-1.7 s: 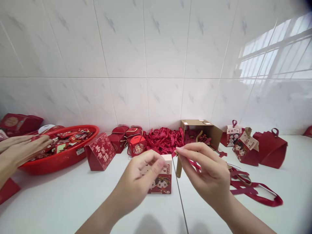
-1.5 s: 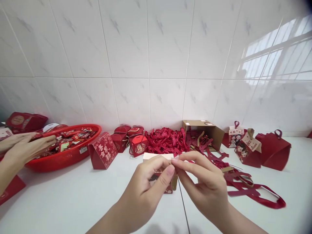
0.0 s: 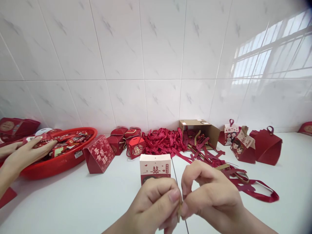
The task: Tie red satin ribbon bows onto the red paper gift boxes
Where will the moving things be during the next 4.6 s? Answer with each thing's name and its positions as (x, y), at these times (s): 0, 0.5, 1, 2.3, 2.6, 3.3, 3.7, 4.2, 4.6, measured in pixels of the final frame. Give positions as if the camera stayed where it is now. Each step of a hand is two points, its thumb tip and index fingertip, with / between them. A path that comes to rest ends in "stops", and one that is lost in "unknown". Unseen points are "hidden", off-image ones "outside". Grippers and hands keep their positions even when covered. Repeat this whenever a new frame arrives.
cartoon couple gift box: (156, 172) (156, 172) (171, 177) (176, 192) (181, 188) (195, 175) (195, 176) (172, 191) (177, 186)
gold ribbon strap: (179, 212) (185, 185) (176, 183) (175, 192) (173, 203) (164, 178) (157, 172) (145, 207) (150, 194)
left hand: (180, 189)/(171, 219) (154, 157)/(147, 142) (164, 160)/(145, 131) (166, 169)/(163, 177) (184, 182)/(161, 156) (141, 180)/(142, 172) (139, 182)/(145, 186) (151, 167)/(151, 164) (168, 186)/(177, 180)
right hand: (185, 208)/(183, 222) (204, 188)/(205, 196) (180, 170)/(183, 169) (179, 167)/(187, 153) (181, 168)/(192, 166) (195, 168)/(207, 167) (194, 169)/(205, 167) (176, 206)/(189, 204) (179, 196)/(191, 194)

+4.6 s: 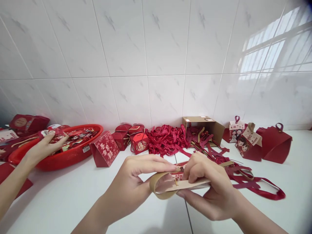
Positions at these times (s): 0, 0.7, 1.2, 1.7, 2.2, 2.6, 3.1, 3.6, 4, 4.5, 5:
cartoon couple gift box: (180, 179) (183, 177) (180, 172) (188, 170) (188, 171) (180, 168) (169, 165) (167, 162) (174, 171) (173, 181) (162, 194)
gold ribbon strap: (154, 187) (154, 186) (158, 202) (162, 211) (161, 213) (156, 201) (164, 197) (164, 197) (164, 189) (163, 167) (155, 153)
left hand: (171, 180)/(180, 174) (171, 178)/(182, 176) (166, 190)/(184, 192) (168, 198)/(195, 191) (170, 200)/(177, 161) (171, 190)/(176, 181) (162, 181)/(175, 183) (162, 181)/(174, 183) (161, 180)/(171, 179) (168, 169)/(170, 153) (159, 151)/(159, 154)
right hand: (182, 189)/(194, 187) (183, 188)/(195, 185) (188, 185)/(197, 187) (194, 190)/(205, 198) (195, 194)/(211, 209) (191, 189)/(200, 200) (183, 182)/(173, 171) (181, 182)/(178, 180) (184, 178)/(180, 182) (182, 171)/(180, 174) (171, 172)/(175, 161)

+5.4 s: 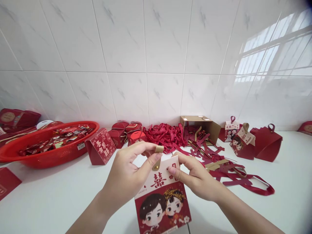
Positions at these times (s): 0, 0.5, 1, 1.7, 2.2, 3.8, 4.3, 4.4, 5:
cartoon couple gift box: (161, 198) (224, 138) (227, 138) (233, 136) stops
gold ribbon strap: (158, 155) (235, 119) (235, 121) (236, 125) stops
red floral gift box: (100, 147) (100, 147) (105, 143) (147, 147) (178, 169) hidden hidden hidden (138, 146)
dark red ribbon strap: hidden hidden hidden hidden hidden hidden hidden (203, 131) (210, 114)
left hand: (159, 153)/(160, 151) (107, 124)/(97, 116) (111, 135)/(104, 138) (137, 132)/(122, 114) (165, 150)/(165, 143) unknown
right hand: (171, 166)/(172, 172) (234, 128)/(234, 135) unknown

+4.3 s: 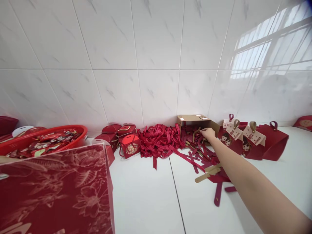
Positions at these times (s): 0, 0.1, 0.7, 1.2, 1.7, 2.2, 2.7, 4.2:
red floral gift box: hidden hidden (126, 158) (134, 181) (130, 176) (130, 176) (130, 176) (138, 171)
dark red ribbon strap: hidden (201, 132) (211, 116) (173, 220) outside (168, 209) (152, 190) outside
right hand: (200, 129)/(202, 128) (202, 129)/(203, 128) (218, 117)/(222, 111) outside unknown

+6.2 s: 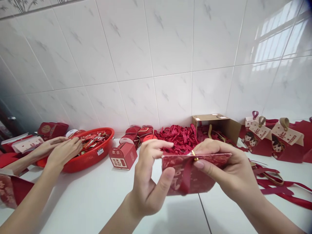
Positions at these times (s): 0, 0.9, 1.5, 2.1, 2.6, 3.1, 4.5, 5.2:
red floral gift box: (191, 173) (188, 182) (189, 174) (192, 171) (192, 175) (195, 167) (185, 177) (179, 187)
dark red ribbon strap: (186, 179) (150, 194) (171, 194) (170, 183) (178, 202) (180, 210) (169, 169) (171, 161)
left hand: (170, 168)/(171, 160) (147, 192)/(141, 189) (176, 181)/(191, 180) (179, 176)/(191, 173) (180, 192)/(204, 191) (173, 192)/(201, 198) (169, 169)/(175, 158) (179, 165)/(173, 146)
right hand: (194, 162)/(197, 160) (197, 191)/(200, 190) (195, 193)/(196, 199) (196, 190)/(199, 192) (197, 190)/(202, 190) (200, 188)/(198, 189) (185, 167)/(180, 167) (184, 163)/(183, 165)

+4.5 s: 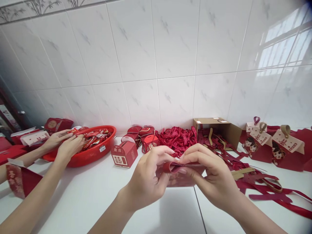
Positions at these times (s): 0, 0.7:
red floral gift box: (183, 174) (178, 182)
dark red ribbon strap: (169, 167) (171, 160)
left hand: (168, 167)/(175, 157) (178, 164)/(174, 146)

